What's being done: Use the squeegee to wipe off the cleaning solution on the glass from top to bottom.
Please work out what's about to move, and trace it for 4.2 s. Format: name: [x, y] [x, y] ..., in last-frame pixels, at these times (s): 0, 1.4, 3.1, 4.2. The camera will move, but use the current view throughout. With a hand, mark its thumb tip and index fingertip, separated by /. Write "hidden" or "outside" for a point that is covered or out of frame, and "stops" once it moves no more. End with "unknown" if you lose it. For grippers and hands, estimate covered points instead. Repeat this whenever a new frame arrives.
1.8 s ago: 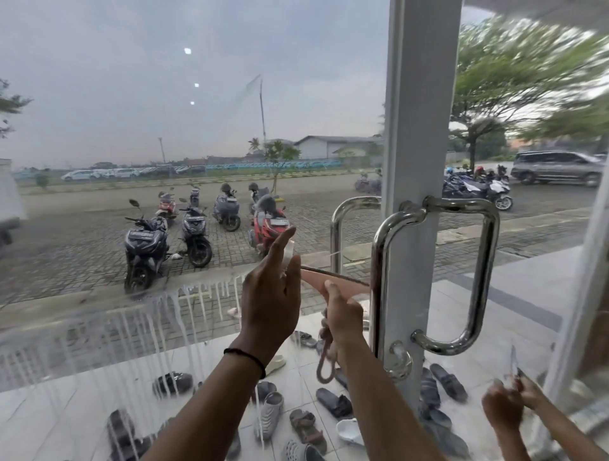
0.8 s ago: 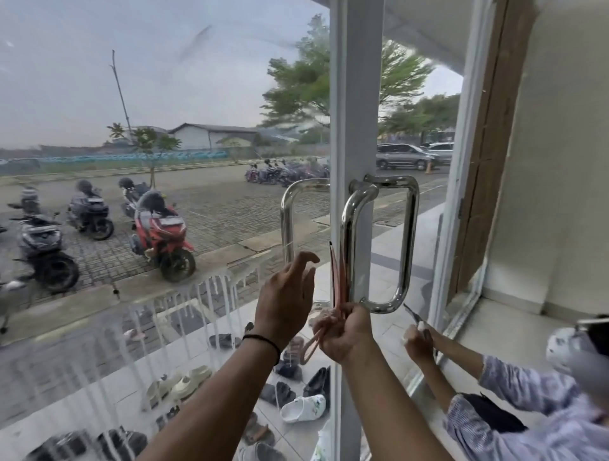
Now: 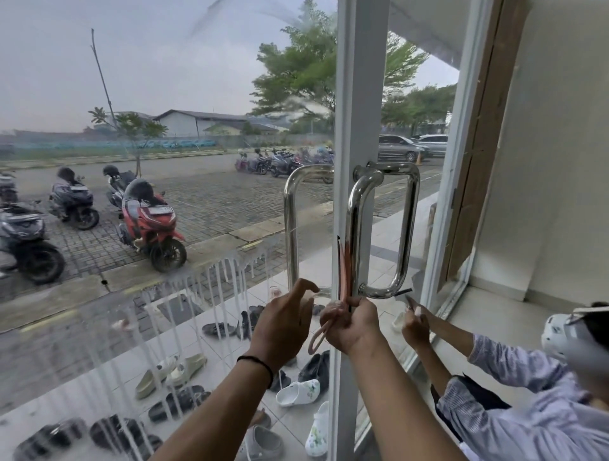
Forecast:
orange squeegee with black blade: [345, 282] [317, 282] hidden [307, 226]
small clear spray bottle: hidden hidden [264, 266] [222, 309]
left hand: [312, 298]/[316, 291] [269, 313]/[272, 302] [275, 256]/[278, 239] [235, 299]/[234, 280]
right hand: [341, 301]/[345, 304] [316, 298]/[317, 300] unknown

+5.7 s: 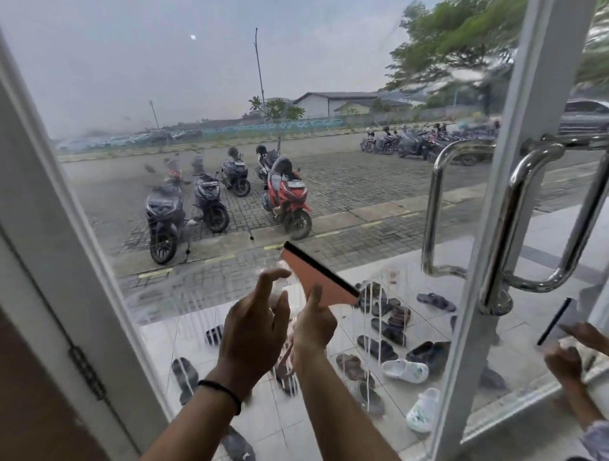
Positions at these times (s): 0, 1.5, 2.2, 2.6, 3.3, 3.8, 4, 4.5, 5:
orange squeegee with black blade: [318, 283] [339, 285] [282, 300] [274, 307] [297, 269] [327, 248] [341, 243] [327, 248] [233, 269]
small clear spray bottle: hidden hidden hidden hidden hidden hidden hidden [182, 307] [88, 356]
left hand: [282, 294]/[286, 278] [253, 316]/[252, 301] [164, 364]/[168, 347] [135, 360]/[140, 345] [144, 343]/[149, 326] [207, 299]/[205, 275] [227, 279]/[223, 256] [192, 291]/[188, 267] [101, 341]/[98, 312]
right hand: [319, 282]/[295, 310] [339, 291]/[327, 313] [282, 308]/[267, 327] [274, 317]/[261, 339] [296, 280]/[281, 302] [328, 258]/[314, 274] [341, 252]/[324, 270] [332, 256]/[303, 274] [231, 272]/[210, 303]

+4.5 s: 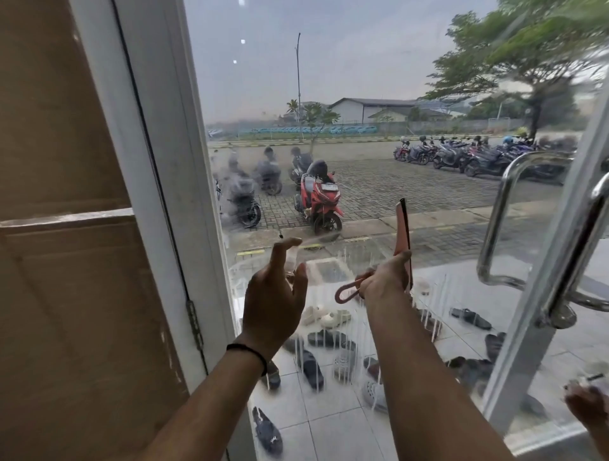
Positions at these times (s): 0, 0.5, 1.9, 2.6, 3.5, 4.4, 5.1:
orange squeegee with black blade: [402, 242] [320, 252] [304, 276] [272, 254] [297, 308] [259, 209] [277, 214]
small clear spray bottle: [290, 276] [220, 305] [209, 321] [188, 296] [217, 315] [220, 228] [232, 229]
left hand: [300, 264]/[297, 243] [230, 295]/[228, 271] [219, 306]/[219, 280] [198, 292]/[196, 268] [226, 298]/[227, 274] [225, 219]/[223, 203] [234, 221]/[231, 201]
right hand: [406, 250]/[377, 264] [319, 254]/[296, 280] [303, 269]/[297, 292] [263, 250]/[271, 273] [282, 305]/[299, 326] [251, 231]/[263, 199] [271, 234]/[282, 206]

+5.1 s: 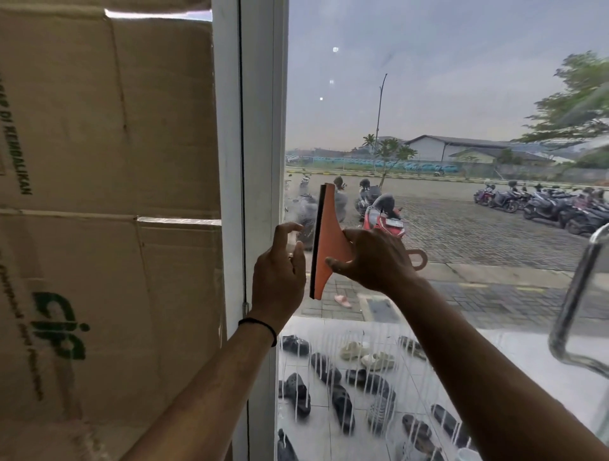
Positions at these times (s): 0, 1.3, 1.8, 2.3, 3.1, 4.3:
orange squeegee with black blade: [331, 242] [331, 228] [353, 267] [345, 310] [343, 285] [331, 299]
small clear spray bottle: [292, 249] [288, 251] [298, 291] [296, 337] [270, 330] [260, 316]
left hand: [295, 243]/[295, 226] [294, 247]/[295, 229] [305, 290]/[306, 270] [304, 333]/[303, 321] [278, 323]/[278, 317] [267, 309]/[271, 308]
right hand: [323, 258]/[336, 236] [315, 230]/[338, 238] [338, 261]/[356, 279] [341, 301]/[350, 317] [332, 276]/[342, 291] [319, 294]/[332, 314]

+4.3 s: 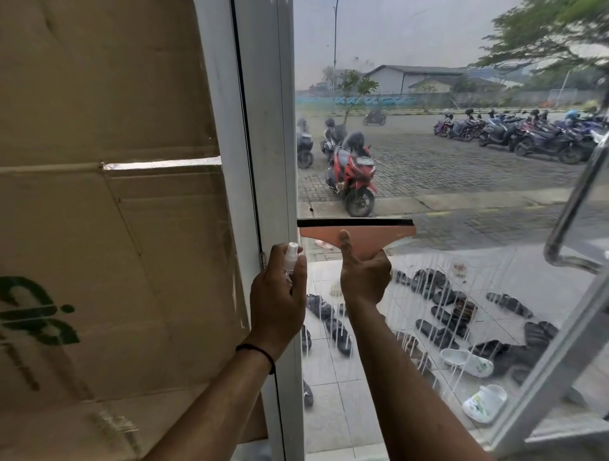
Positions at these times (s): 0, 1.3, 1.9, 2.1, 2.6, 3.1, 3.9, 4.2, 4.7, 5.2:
orange squeegee with black blade: [358, 236] [361, 274] [370, 263] [365, 264] [341, 269] [343, 273] [355, 273] [358, 273] [381, 285] [390, 286]
small clear spray bottle: [290, 263] [317, 292] [324, 299] [326, 302] [332, 308] [318, 300] [322, 316] [330, 297] [331, 312] [348, 318]
left hand: [299, 254]/[299, 254] [325, 287]/[315, 271] [367, 282]/[357, 257] [359, 288]/[347, 265] [340, 297]/[328, 277] [325, 299]/[320, 281] [332, 318]/[328, 301] [336, 299]/[334, 285] [338, 313]/[335, 301] [354, 319]/[350, 307]
right hand: [346, 231]/[358, 252] [353, 287]/[365, 280] [370, 278]/[373, 259] [365, 279]/[367, 261] [338, 285]/[348, 268] [336, 281]/[355, 264] [352, 281]/[366, 264] [353, 280]/[368, 260] [375, 289]/[394, 273] [384, 291]/[401, 276]

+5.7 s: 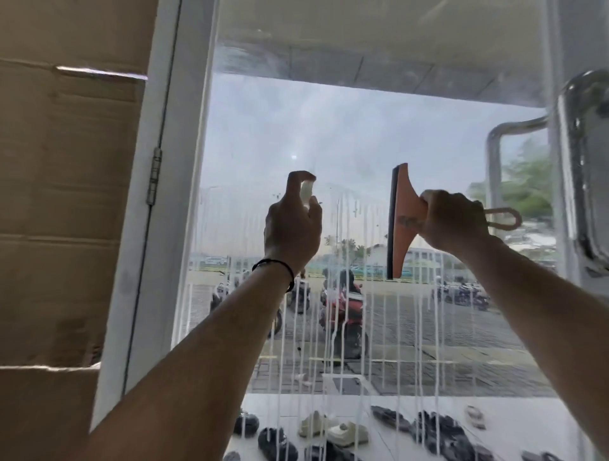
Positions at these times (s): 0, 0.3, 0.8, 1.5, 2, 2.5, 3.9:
orange squeegee with black blade: [407, 219] [448, 233] [453, 236] [355, 198] [273, 208] [213, 201] [322, 199]
small clear spray bottle: [306, 196] [362, 204] [418, 204] [261, 228] [210, 247] [140, 240] [268, 200]
left hand: [312, 198]/[312, 180] [365, 207]/[367, 188] [421, 207]/[423, 188] [273, 227]/[267, 211] [218, 244]/[213, 226] [162, 238]/[137, 211] [276, 193]/[268, 185]
right hand: [401, 218]/[425, 213] [437, 230]/[461, 228] [446, 233]/[468, 228] [348, 196]/[370, 191] [260, 204]/[281, 198] [205, 198]/[228, 193] [312, 196]/[339, 194]

